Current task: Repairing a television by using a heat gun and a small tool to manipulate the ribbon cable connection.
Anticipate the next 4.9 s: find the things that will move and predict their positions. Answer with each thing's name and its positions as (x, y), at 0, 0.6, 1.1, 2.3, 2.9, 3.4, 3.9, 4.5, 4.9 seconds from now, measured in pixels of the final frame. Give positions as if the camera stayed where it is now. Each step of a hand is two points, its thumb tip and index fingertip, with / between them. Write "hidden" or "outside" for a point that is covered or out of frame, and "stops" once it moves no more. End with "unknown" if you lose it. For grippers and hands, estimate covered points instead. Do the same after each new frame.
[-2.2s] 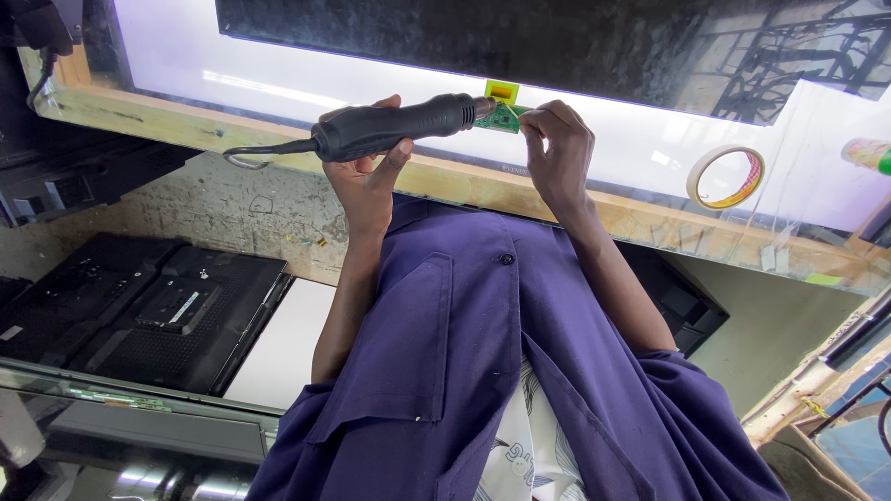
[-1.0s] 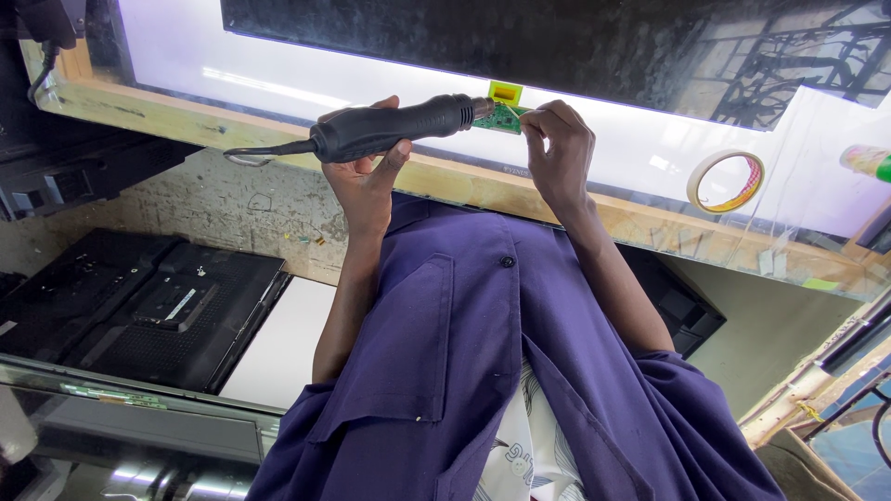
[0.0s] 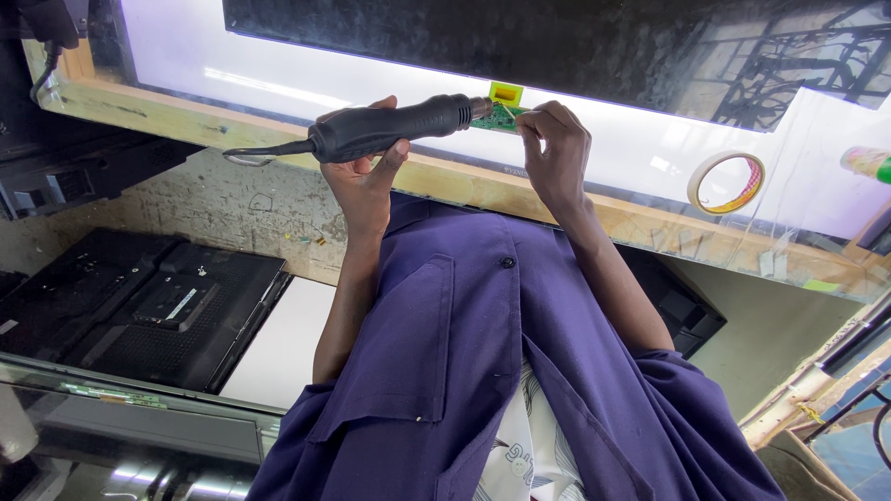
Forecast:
black heat gun: (395, 125) (390, 125) (390, 126) (386, 127) (384, 127) (382, 127) (380, 126) (375, 127) (350, 131)
thin pick tool: (508, 111) (506, 112) (504, 112) (500, 112) (499, 111) (497, 111) (496, 111) (492, 115) (578, 118)
left hand: (409, 135)/(368, 118) (405, 136)/(362, 117) (404, 137)/(360, 117) (400, 137)/(357, 120) (396, 137)/(354, 120) (395, 136)/(353, 119) (395, 137)/(351, 121) (387, 138)/(347, 123) (350, 149)/(308, 128)

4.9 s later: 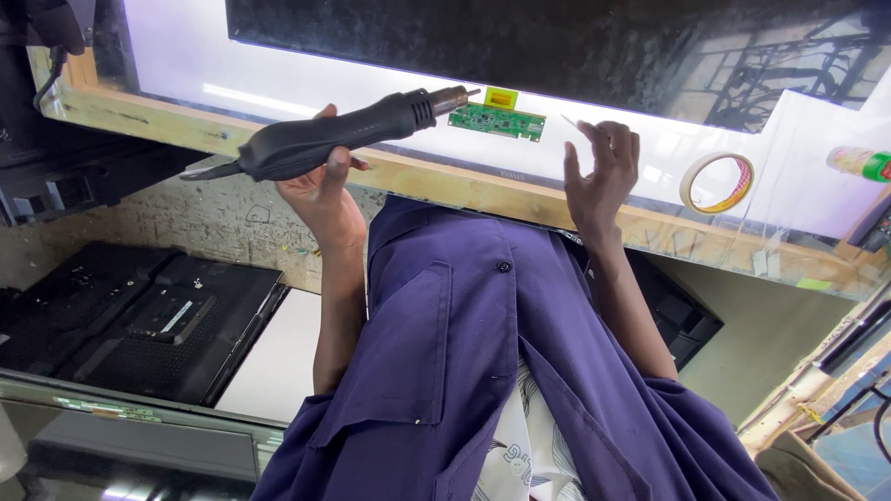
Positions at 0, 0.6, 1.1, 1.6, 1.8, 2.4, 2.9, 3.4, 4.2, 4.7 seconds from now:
black heat gun: (351, 131) (331, 141) (368, 122) (372, 92) (381, 86) (441, 86) stops
small green circuit board: (497, 122) (506, 143) (499, 145) stops
left hand: (350, 148)/(310, 128) (307, 163)/(274, 143) (339, 149)/(303, 118) (344, 120)/(306, 86) (360, 113)/(317, 80) (453, 102)/(413, 69) (459, 99)/(427, 68) (459, 97)/(428, 66) (457, 105)/(419, 71) (454, 106)/(416, 69)
right hand: (568, 141)/(571, 131) (540, 158)/(549, 138) (520, 139)/(520, 116) (518, 125)/(512, 113) (520, 118)/(511, 112) (519, 110)/(512, 116) stops

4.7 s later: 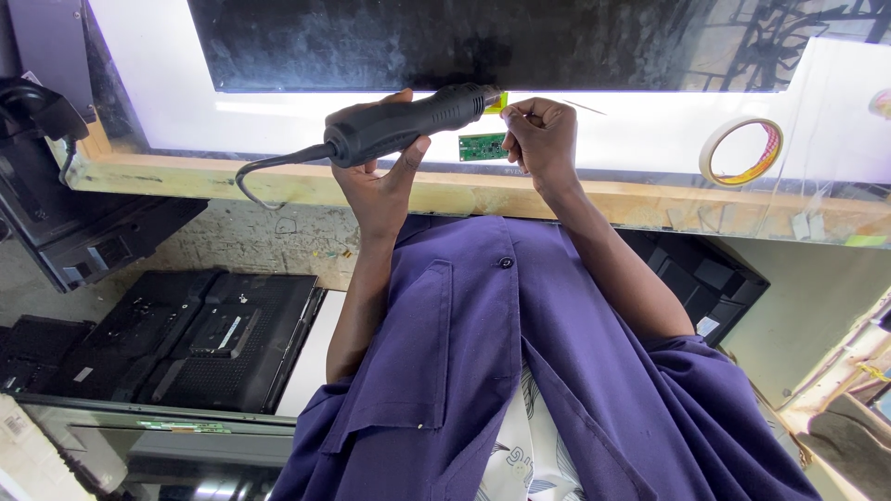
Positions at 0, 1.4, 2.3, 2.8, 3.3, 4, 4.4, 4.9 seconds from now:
black heat gun: (412, 121) (403, 123) (393, 126) (384, 128) (380, 129) (371, 135) (367, 136) (364, 138)
left hand: (428, 136)/(382, 108) (421, 137)/(378, 109) (415, 138)/(369, 110) (409, 139)/(361, 113) (405, 140)/(359, 115) (400, 142)/(351, 116) stops

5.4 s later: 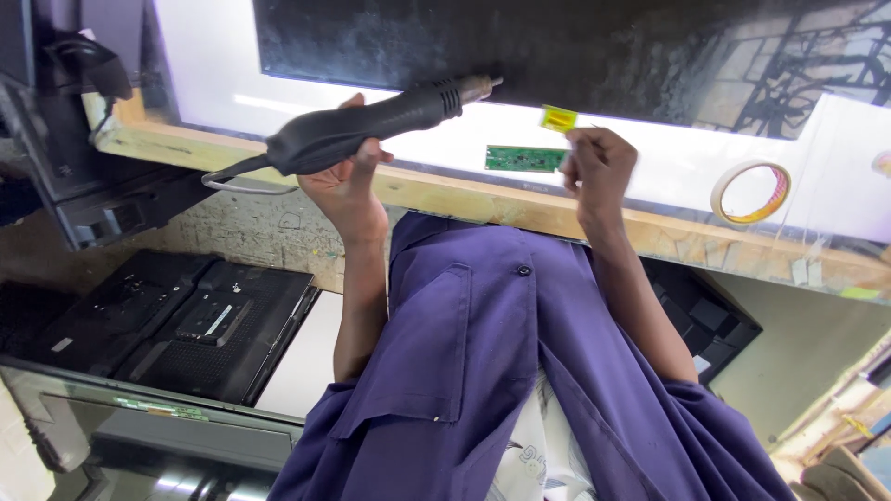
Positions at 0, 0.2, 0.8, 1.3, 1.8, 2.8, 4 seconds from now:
black heat gun: (379, 121) (240, 124) (49, 83) (68, 61) (78, 65) stops
yellow ribbon cable: (558, 120) (610, 131) (615, 151) (613, 152) (617, 144) (558, 220) (520, 215)
left hand: (382, 139)/(340, 121) (244, 148)/(224, 124) (73, 115)/(102, 100) (82, 85)/(120, 92) (127, 108)/(163, 113) (536, 236)/(533, 220) (504, 228)/(502, 224)
right hand: (575, 137)/(569, 142) (613, 152)/(610, 157) (623, 167)/(616, 180) (623, 167)/(615, 179) (627, 160)/(626, 164) (570, 231)/(570, 233) (521, 224)/(525, 222)

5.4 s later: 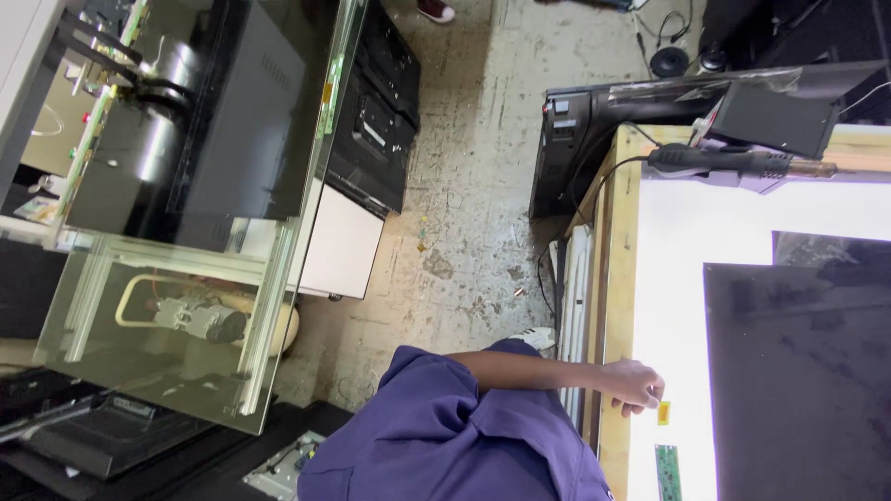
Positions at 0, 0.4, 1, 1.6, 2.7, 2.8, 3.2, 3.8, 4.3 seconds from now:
yellow ribbon cable: (664, 412) (662, 406) (682, 405) (683, 414) hidden hidden hidden (677, 401) (677, 401)
left hand: (654, 406)/(649, 408) (650, 401)/(652, 400) (647, 413)/(662, 384) (667, 413)/(684, 404) (694, 454)/(715, 479) (692, 451)/(712, 479) (694, 448)/(712, 484) (691, 450)/(714, 477) (727, 412)/(742, 416)

